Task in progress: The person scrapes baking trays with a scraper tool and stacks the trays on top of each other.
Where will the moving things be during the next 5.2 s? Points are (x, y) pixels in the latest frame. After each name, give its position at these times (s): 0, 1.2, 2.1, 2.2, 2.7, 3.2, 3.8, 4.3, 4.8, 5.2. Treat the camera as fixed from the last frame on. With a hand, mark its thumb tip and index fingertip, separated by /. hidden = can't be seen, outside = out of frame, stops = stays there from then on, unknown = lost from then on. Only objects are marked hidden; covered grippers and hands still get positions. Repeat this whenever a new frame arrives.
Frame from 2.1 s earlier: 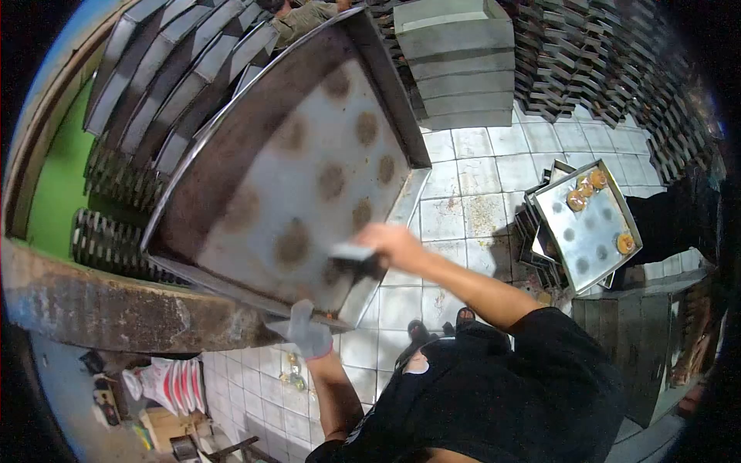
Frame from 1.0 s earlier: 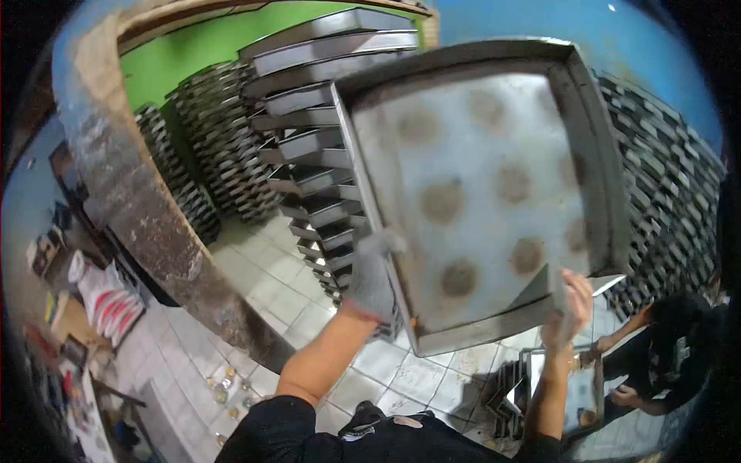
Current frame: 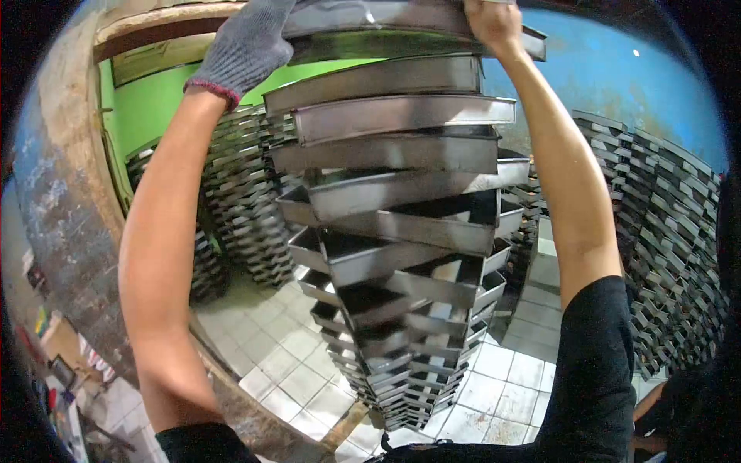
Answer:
flat white scraper: hidden (494, 22) (557, 59) (577, 117) (517, 379) outside hidden outside outside outside
metal baking tray with brown spots: (399, 25) (379, 53) (379, 53) (379, 53) hidden hidden hidden hidden hidden hidden
left hand: (286, 31)/outside (254, 92)/(256, 82) (258, 103)/(243, 89) (263, 174)/(267, 163) (468, 407)/(467, 411) (515, 446)/(516, 443) outside outside outside outside
right hand: outside (500, 25)/(489, 17) (554, 68)/(544, 54) (577, 135)/(564, 119) (511, 392)/(509, 371) outside unknown

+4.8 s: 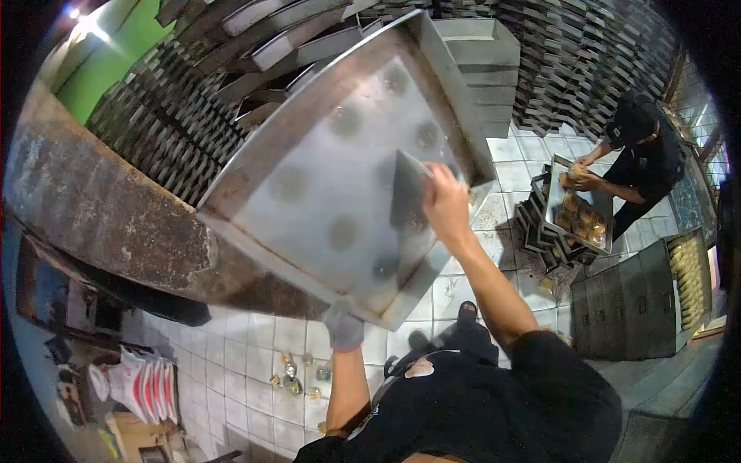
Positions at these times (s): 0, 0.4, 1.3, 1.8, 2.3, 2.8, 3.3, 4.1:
flat white scraper: (413, 176) (375, 177) (391, 221) (344, 302) (255, 256) (362, 158) (463, 59) (479, 46)
metal baking tray with dark grey spots: (347, 174) (299, 171) (284, 192) (285, 203) (333, 178) (327, 172) (324, 148) (315, 75)
left hand: (355, 303)/(354, 303) (299, 326)/(280, 295) (279, 320)/(269, 308) (309, 311)/(302, 304) (327, 308)/(300, 291) (320, 315)/(284, 295) (301, 308)/(265, 284) (335, 229)/(299, 216)
right hand: (422, 198)/(412, 186) (415, 180)/(404, 176) (416, 214)/(404, 212) (366, 282)/(348, 284) (294, 241)/(273, 226) (384, 157)/(369, 137) (455, 74)/(451, 57) (486, 57)/(480, 43)

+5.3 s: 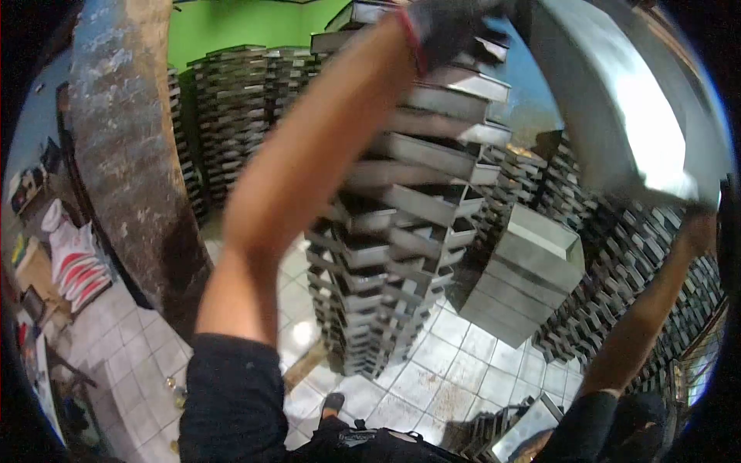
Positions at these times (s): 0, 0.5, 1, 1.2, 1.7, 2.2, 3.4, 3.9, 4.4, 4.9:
flat white scraper: hidden hidden hidden hidden hidden outside outside outside (380, 402) (455, 352)
metal baking tray with dark grey spots: (625, 104) (515, 28) outside outside outside outside stops
metal baking tray with yellowish spots: (527, 431) hidden hidden hidden hidden hidden (531, 442) (511, 433) (412, 348) (343, 310)

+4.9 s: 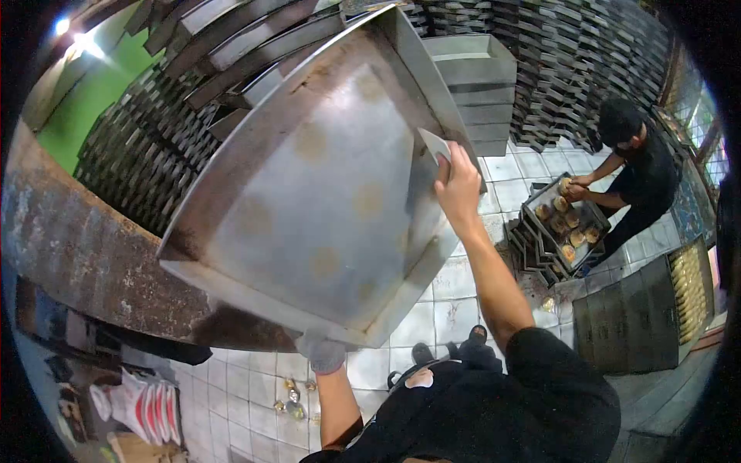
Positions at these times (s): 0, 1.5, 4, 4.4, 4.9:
flat white scraper: (434, 147) (456, 219) hidden hidden hidden
metal baking tray with yellowish spots: (324, 191) (407, 136) hidden outside outside
left hand: (323, 327)/(297, 296) (425, 264)/(381, 244) unknown
right hand: (437, 173)/(432, 163) (478, 210)/(466, 202) unknown

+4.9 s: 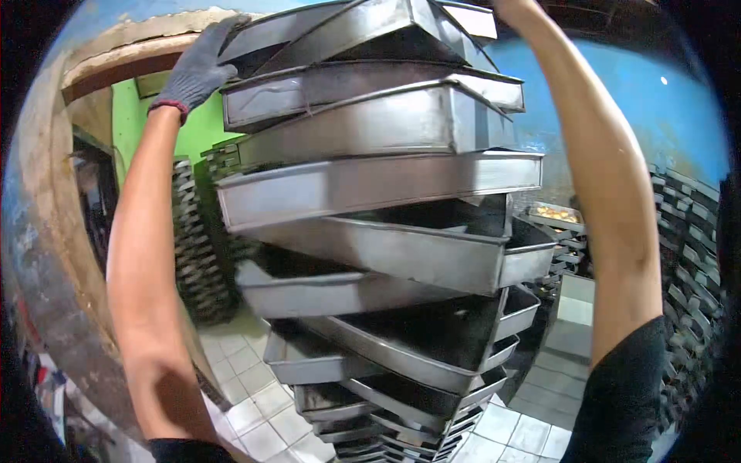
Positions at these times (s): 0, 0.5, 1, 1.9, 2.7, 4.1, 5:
flat white scraper: hidden hidden hidden (510, 228) (461, 224) (337, 195) (288, 192)
tall criss-cross stack of metal trays: (394, 284) (394, 284) (407, 394) (365, 303) (352, 307) (269, 246) (249, 253)
left hand: (231, 64)/(243, 16) (286, 408)/(273, 386) (424, 454)/(403, 451) outside/(394, 461) (370, 434)/(366, 427) (291, 348)/(290, 348) (247, 340)/(245, 339)
right hand: outside (609, 204)/(601, 187) (540, 239)/(524, 230) (513, 250)/(498, 227) (459, 243)/(447, 235) (333, 203)/(323, 203) (282, 200)/(275, 200)

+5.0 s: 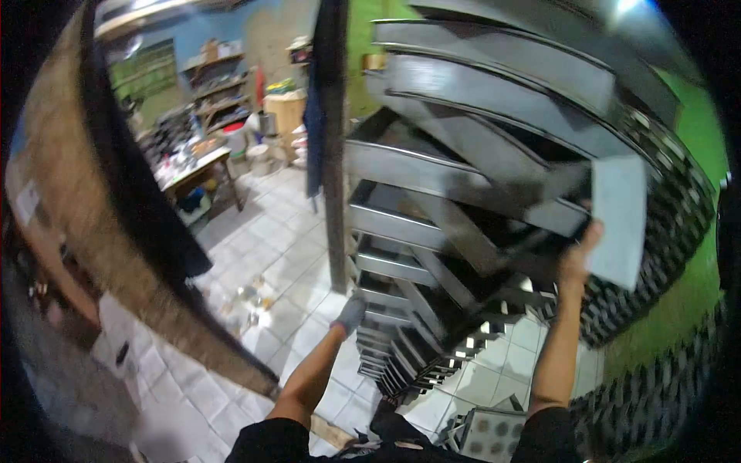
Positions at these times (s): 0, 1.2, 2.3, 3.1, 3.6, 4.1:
flat white scraper: (617, 220) (552, 145) (505, 98) (525, 113) (537, 84) (508, 43)
metal baking tray with brown spots: hidden (536, 30) hidden (498, 38) (488, 41) (489, 42)
tall criss-cross stack of metal trays: (475, 231) (480, 146) (472, 119) (475, 117) (466, 85) (470, 90)
left hand: (362, 308)/(364, 304) (399, 222)/(402, 229) (420, 172)/(420, 169) (418, 174)/(417, 171) (432, 80)/(434, 81) (461, 40)/(455, 42)
right hand: (595, 224)/(583, 206) (535, 141)/(541, 137) (499, 101)/(502, 98) (521, 117)/(519, 117) (523, 87)/(527, 84) (503, 47)/(510, 50)

